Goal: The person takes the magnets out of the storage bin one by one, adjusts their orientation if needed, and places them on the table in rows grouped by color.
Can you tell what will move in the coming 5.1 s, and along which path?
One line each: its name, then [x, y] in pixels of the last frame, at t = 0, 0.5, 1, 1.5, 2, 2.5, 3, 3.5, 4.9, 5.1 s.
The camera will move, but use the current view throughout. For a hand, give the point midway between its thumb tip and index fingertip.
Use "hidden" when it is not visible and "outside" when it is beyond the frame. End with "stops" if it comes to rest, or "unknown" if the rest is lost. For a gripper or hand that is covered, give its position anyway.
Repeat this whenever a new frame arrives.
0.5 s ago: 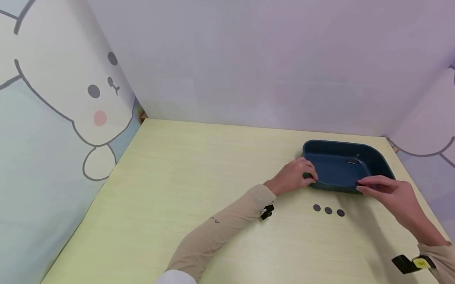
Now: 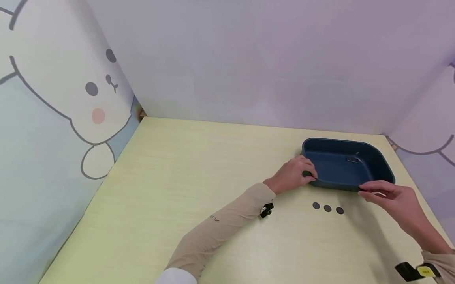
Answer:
round black magnet: [360, 189] [360, 195] [359, 200] [357, 204] [353, 208] [352, 211] stops
right hand: [366, 193] [367, 199] [365, 205] [363, 209] [360, 212] [357, 214] [356, 214] [356, 216] [369, 201] [370, 196]

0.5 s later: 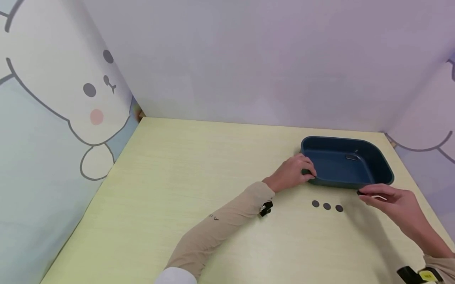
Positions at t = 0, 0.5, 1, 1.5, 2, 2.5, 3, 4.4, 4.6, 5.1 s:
round black magnet: [359, 192] [357, 198] [355, 202] [352, 206] [351, 209] stops
right hand: [366, 197] [364, 202] [362, 207] [359, 210] [356, 212] [355, 212] [355, 213] [368, 199] [369, 194] [364, 184]

